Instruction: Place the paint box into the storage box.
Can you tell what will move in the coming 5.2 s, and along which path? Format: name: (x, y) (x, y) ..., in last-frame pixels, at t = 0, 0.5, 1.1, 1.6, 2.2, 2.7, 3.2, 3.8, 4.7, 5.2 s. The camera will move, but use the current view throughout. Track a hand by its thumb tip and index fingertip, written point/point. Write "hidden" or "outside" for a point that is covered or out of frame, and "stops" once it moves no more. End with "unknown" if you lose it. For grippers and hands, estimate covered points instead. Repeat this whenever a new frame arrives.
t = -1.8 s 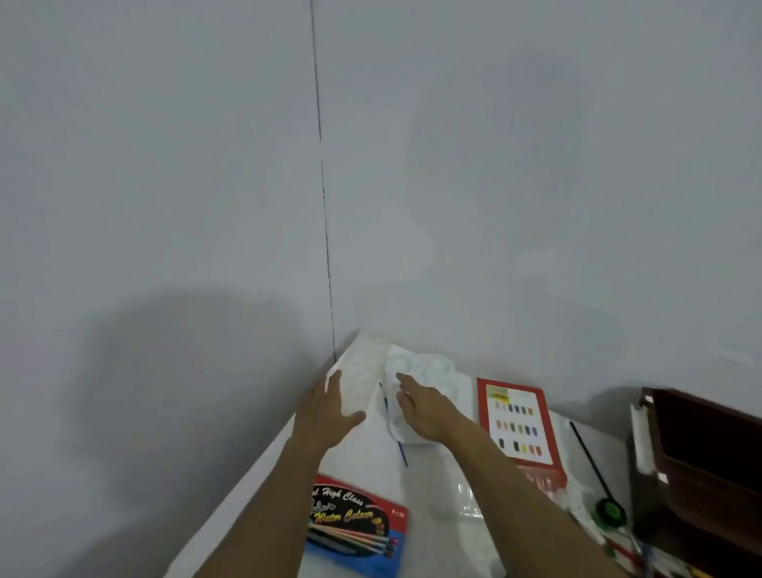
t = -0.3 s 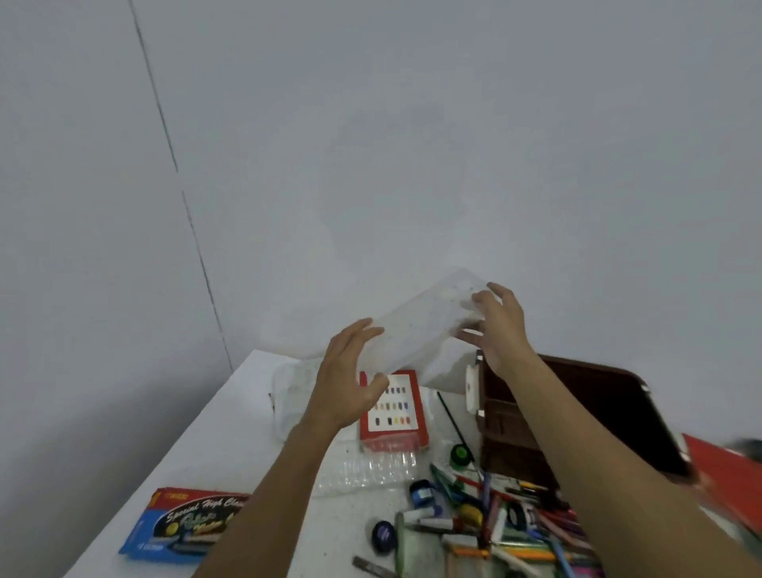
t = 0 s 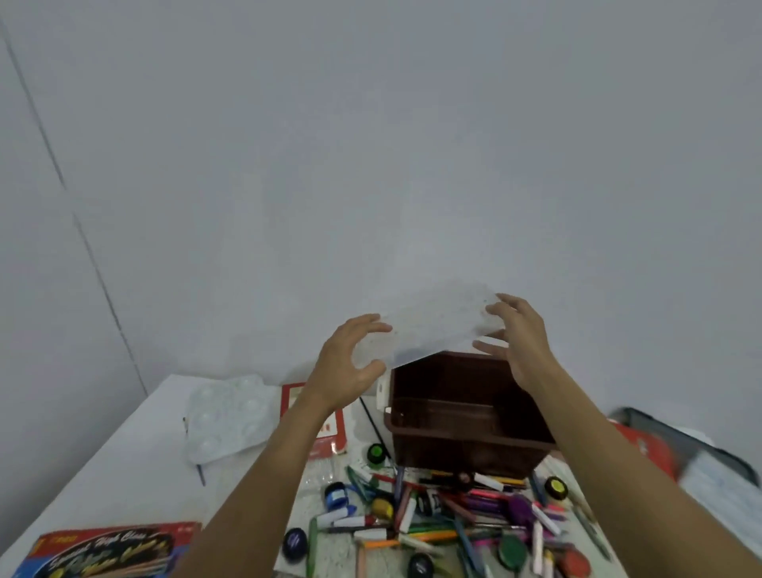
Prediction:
clear plastic compartment tray: (429, 324) (539, 353) (507, 438) outside outside outside outside outside stops
orange paint jar: (574, 564) (574, 564) (574, 564) (574, 564) (574, 564) (574, 564) (574, 564) (574, 564) (581, 562) outside
left hand: (381, 363)/(393, 331) (463, 342)/(475, 338) (441, 407)/(427, 410) (404, 550)/(400, 557) outside outside outside outside outside outside
right hand: (488, 308)/(491, 297) (612, 347)/(608, 336) (594, 436)/(581, 444) outside outside outside outside outside (575, 566)/(558, 532) outside

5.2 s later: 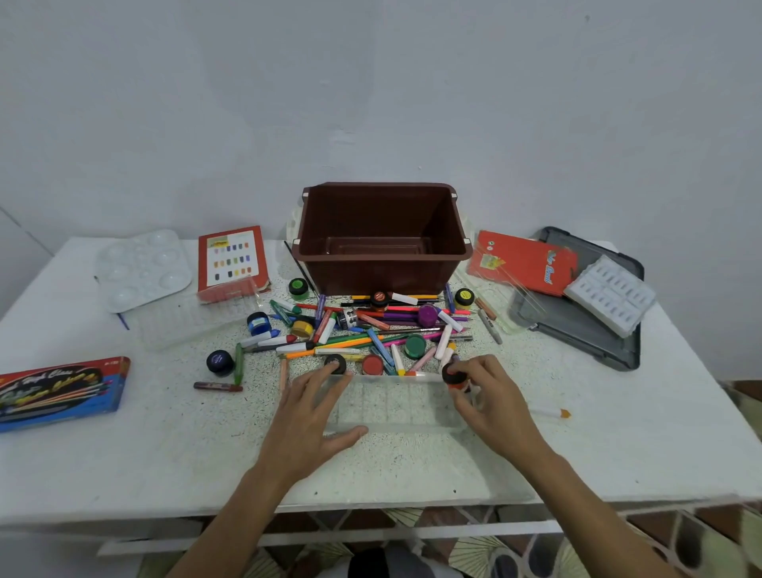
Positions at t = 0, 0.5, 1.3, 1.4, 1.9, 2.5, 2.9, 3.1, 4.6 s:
lemon yellow paint jar: (464, 298) (464, 298) (461, 297) (463, 296) (470, 290) (447, 394) (448, 411) stops
purple paint jar: (427, 316) (427, 316) (427, 316) (427, 316) (427, 316) (427, 316) (427, 316) (427, 316) (439, 335)
right hand: (452, 393)/(449, 372) (446, 402)/(446, 387) (459, 312)/(456, 302) (456, 310)/(460, 296) (474, 298)/(465, 283) (445, 407)/(451, 397) (448, 425)/(453, 416) (446, 421)/(452, 417) (429, 344)/(419, 323)

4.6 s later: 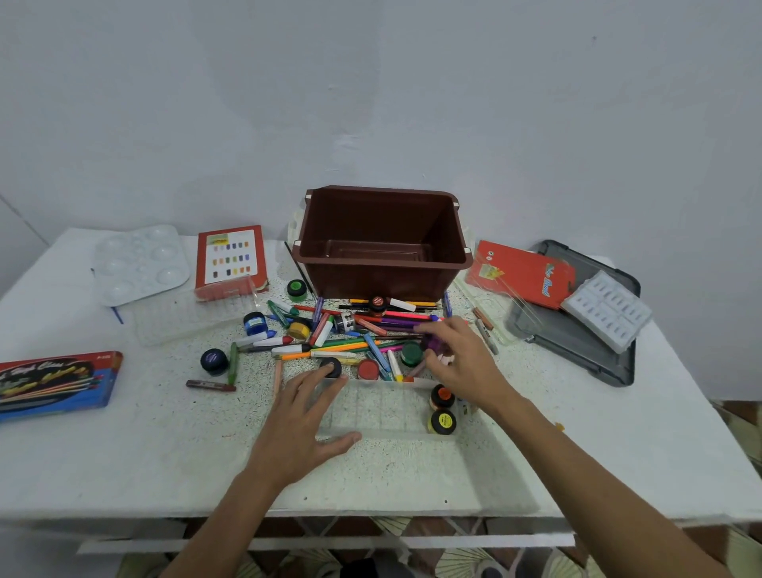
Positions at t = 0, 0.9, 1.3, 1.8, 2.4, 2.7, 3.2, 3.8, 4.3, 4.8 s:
purple paint jar: (436, 342) (421, 398) stops
teal green paint jar: (411, 354) (411, 354) (413, 352) (419, 346) (419, 400) (420, 413) (419, 418) stops
left hand: (358, 435)/(342, 380) (358, 435)/(343, 381) (359, 434)/(343, 381) (359, 434)/(342, 380) (359, 435)/(343, 380) (358, 434)/(343, 380) (359, 434)/(343, 380) (345, 394)/(340, 370) (389, 362)/(373, 338) (382, 359)/(383, 341)
right hand: (425, 351)/(416, 329) (413, 395)/(417, 391) (407, 354)/(407, 334) (416, 346)/(405, 318) (415, 415)/(416, 399) (416, 430)/(421, 413) (417, 430)/(423, 424) (418, 436)/(426, 392) (417, 439)/(432, 390) (418, 437)/(433, 388)

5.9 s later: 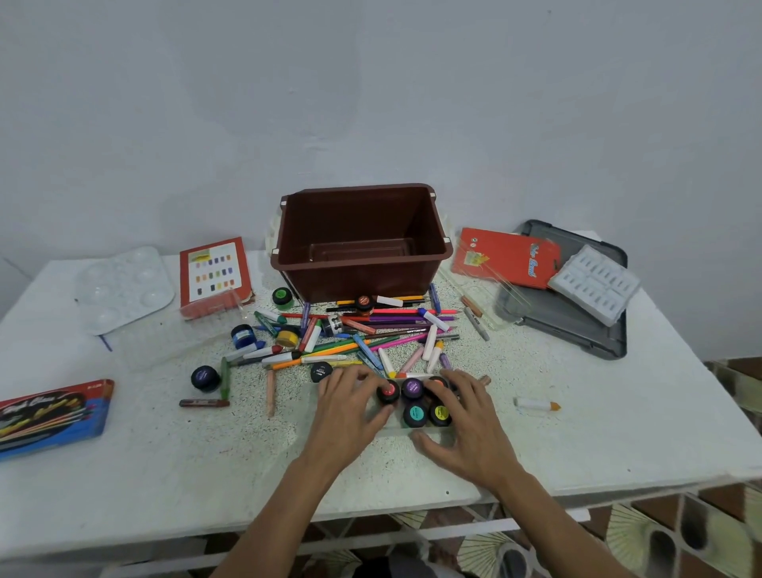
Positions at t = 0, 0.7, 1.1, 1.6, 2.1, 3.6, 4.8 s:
brown paint jar: (364, 303) (365, 305) (369, 300) (362, 339) (371, 410) (387, 416) (387, 416)
black paint jar: (321, 372) (321, 372) (321, 372) (321, 372) (321, 372) (318, 362) (363, 393)
left hand: (390, 409)/(384, 388) (369, 311)/(368, 297) (370, 303)/(368, 294) (367, 349)/(366, 334) (383, 422)/(372, 398) (322, 372)/(319, 354) (345, 367)/(346, 354)

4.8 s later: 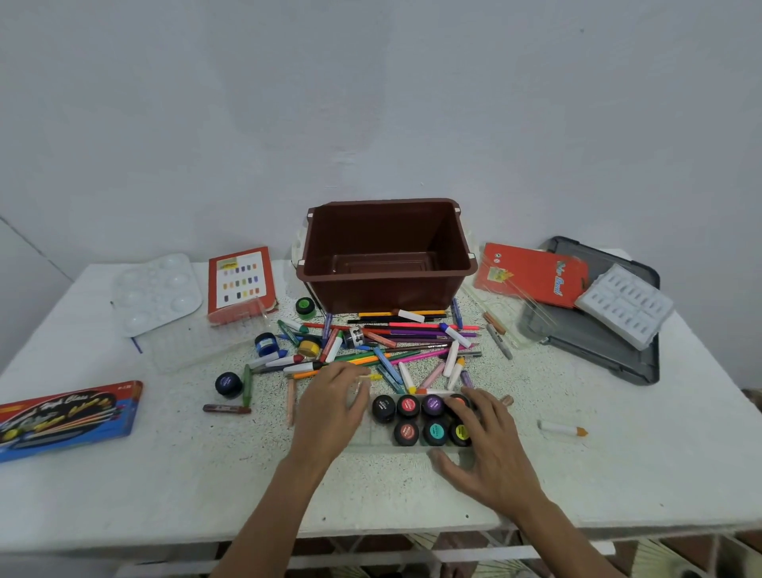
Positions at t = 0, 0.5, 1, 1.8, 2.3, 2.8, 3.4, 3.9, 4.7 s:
white paint jar: (354, 336) (352, 334) (352, 345) (367, 429) (381, 432) stops
ochre yellow paint jar: (310, 347) (310, 347) (310, 347) (310, 347) (310, 347) (311, 347) (309, 343) (337, 383) (359, 411)
left hand: (366, 381)/(367, 368) (357, 351)/(360, 330) (358, 353)/(354, 327) (384, 435)/(368, 420) (395, 435)/(378, 420) (322, 355)/(314, 344) (313, 348)/(307, 334) (344, 400)/(344, 368) (363, 423)/(362, 398)

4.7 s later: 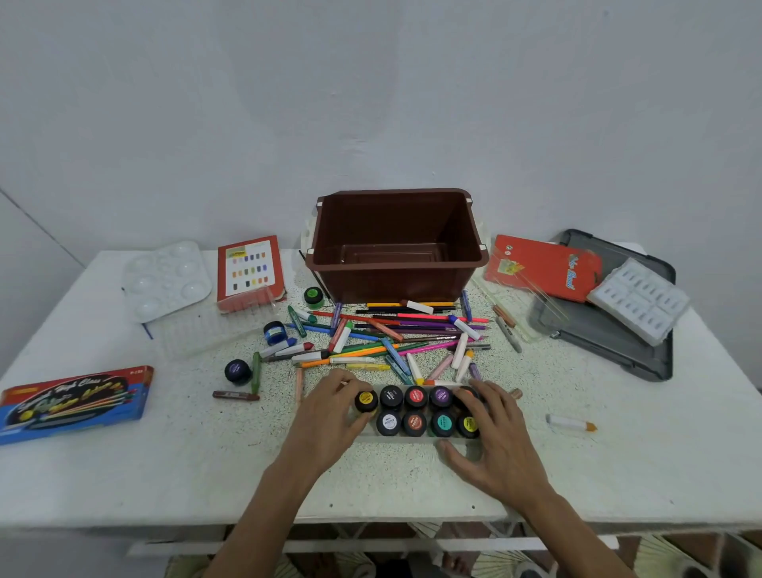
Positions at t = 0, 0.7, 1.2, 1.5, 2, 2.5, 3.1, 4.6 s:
blue paint jar: (275, 333) (277, 343) (277, 329) (298, 342) (349, 413) (364, 421) stops
light green paint jar: (313, 297) (313, 297) (313, 297) (313, 297) (313, 297) (313, 297) (313, 297) (316, 337)
left hand: (371, 412)/(370, 387) (288, 338)/(282, 324) (285, 325)/(276, 315) (306, 350)/(307, 329) (353, 428)/(355, 412) (359, 436)/(363, 423) (331, 362)/(334, 360) (325, 343)/(311, 334)
right hand: (440, 442)/(455, 391) (424, 441)/(441, 397) stops

